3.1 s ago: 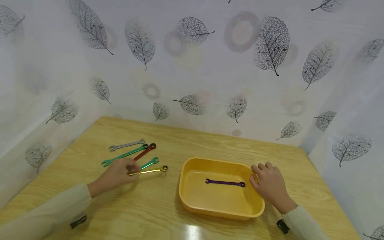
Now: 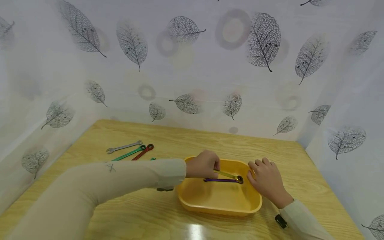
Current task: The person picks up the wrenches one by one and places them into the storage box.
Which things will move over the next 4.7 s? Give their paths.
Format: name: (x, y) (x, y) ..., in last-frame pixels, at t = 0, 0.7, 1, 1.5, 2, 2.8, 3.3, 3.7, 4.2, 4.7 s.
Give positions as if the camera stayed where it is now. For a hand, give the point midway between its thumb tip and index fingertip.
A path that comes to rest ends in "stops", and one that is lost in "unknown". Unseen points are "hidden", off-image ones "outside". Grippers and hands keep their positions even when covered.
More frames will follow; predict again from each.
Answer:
gold wrench: (223, 174) (227, 178) (228, 180) (228, 181) (226, 183) (223, 186) stops
left hand: (217, 175) (220, 179) (221, 179) (222, 181) (220, 182) (220, 183) (220, 184) (220, 185) (220, 185) (218, 182)

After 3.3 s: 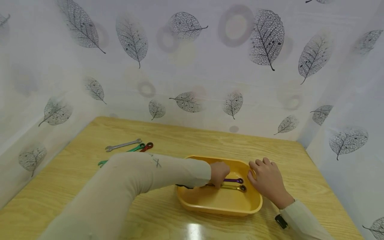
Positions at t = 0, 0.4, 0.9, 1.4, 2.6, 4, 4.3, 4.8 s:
left hand: (220, 183) (220, 185) (220, 185) (218, 182) (211, 158) (142, 155) (137, 158) (133, 163)

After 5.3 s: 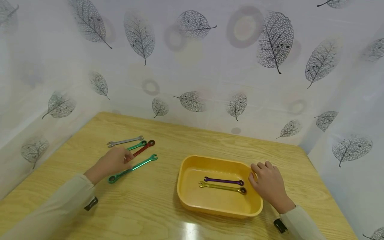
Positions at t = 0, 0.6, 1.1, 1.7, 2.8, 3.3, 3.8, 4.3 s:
left hand: (132, 165) (132, 170) (132, 172) (132, 170) (130, 171) (128, 173) (128, 174) (124, 170)

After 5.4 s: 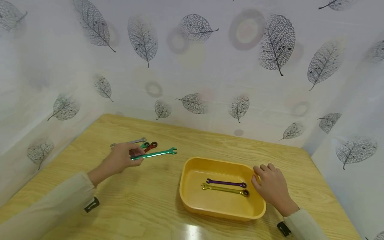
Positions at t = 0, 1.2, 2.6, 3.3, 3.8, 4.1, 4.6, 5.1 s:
large teal-green wrench: (151, 155) (204, 165) (231, 183) (233, 186) (233, 188) (228, 190) (226, 195) (225, 196)
left hand: (142, 160) (193, 168) (222, 183) (224, 186) (224, 186) (224, 191) (222, 195) (222, 195)

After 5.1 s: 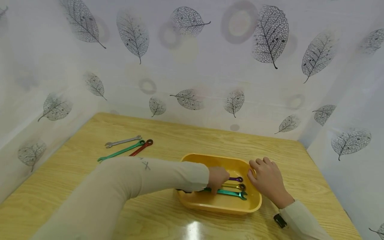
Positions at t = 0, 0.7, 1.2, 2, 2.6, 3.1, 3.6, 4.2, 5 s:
left hand: (218, 191) (218, 191) (217, 191) (213, 190) (218, 188) (215, 177) (202, 162) (172, 137) (140, 141)

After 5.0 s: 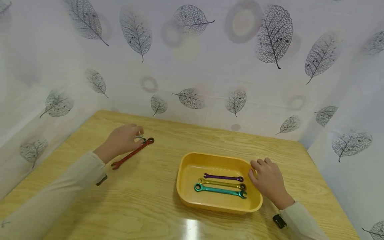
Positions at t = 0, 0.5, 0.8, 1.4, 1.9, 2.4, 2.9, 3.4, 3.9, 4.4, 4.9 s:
left hand: (142, 139) (139, 142) (140, 144) (141, 149) (138, 153) (135, 154) (133, 154) (133, 155) (131, 158) stops

